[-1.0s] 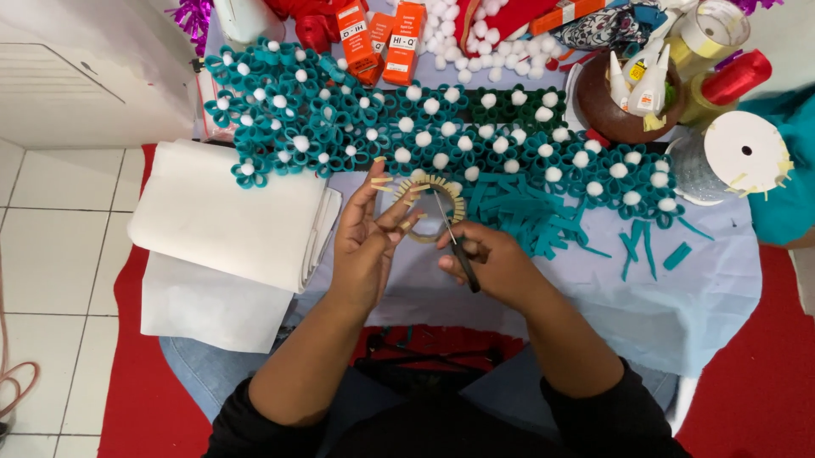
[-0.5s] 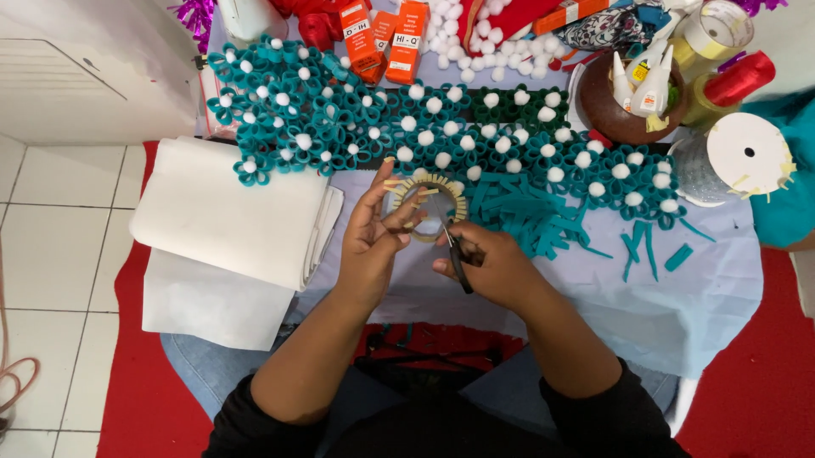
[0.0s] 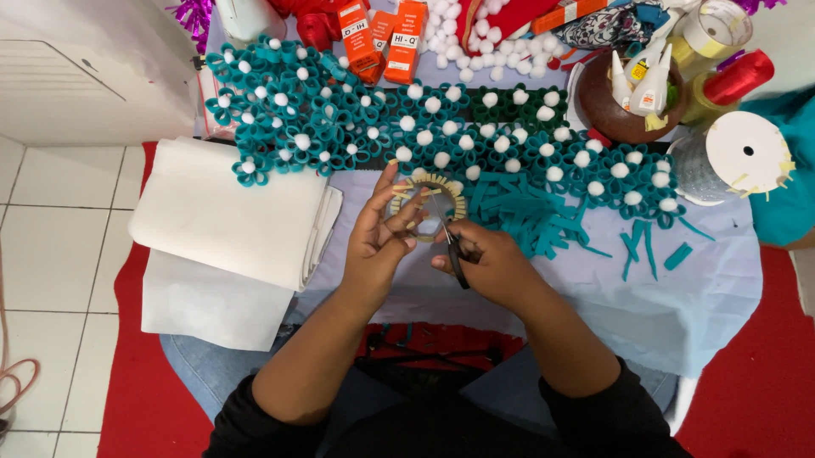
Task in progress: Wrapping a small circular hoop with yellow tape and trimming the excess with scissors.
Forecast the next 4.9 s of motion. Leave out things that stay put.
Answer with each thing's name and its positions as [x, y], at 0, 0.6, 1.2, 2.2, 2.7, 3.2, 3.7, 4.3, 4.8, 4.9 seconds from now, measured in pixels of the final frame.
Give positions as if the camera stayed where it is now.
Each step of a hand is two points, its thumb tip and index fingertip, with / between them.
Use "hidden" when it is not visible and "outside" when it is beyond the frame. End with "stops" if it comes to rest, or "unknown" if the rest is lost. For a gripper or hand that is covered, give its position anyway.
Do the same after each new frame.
black-handled scissors: [452, 247] [450, 242] [434, 251] [440, 260] [440, 257] [439, 254] [442, 251] [430, 252] stops
small strip of yellow tape: [429, 192] [426, 192] [416, 196] [428, 203] [432, 198] [431, 199] [428, 202] [403, 210] [413, 201] [415, 200]
left hand: [412, 242]/[401, 187] [414, 240]/[403, 187] [407, 233]/[395, 178] [409, 251]/[412, 180] [421, 268]/[430, 189] [423, 262]/[432, 191] [415, 257]/[410, 180] [398, 217]/[372, 170] [401, 227]/[387, 176] [405, 230]/[393, 179]
right hand: [436, 259]/[435, 241] [435, 260]/[437, 241] [428, 272]/[429, 251] [423, 276]/[420, 252] [423, 280]/[422, 253] [421, 277]/[422, 253] [422, 271]/[427, 249] [416, 275]/[420, 252] [417, 273]/[423, 249] [423, 265]/[427, 246]

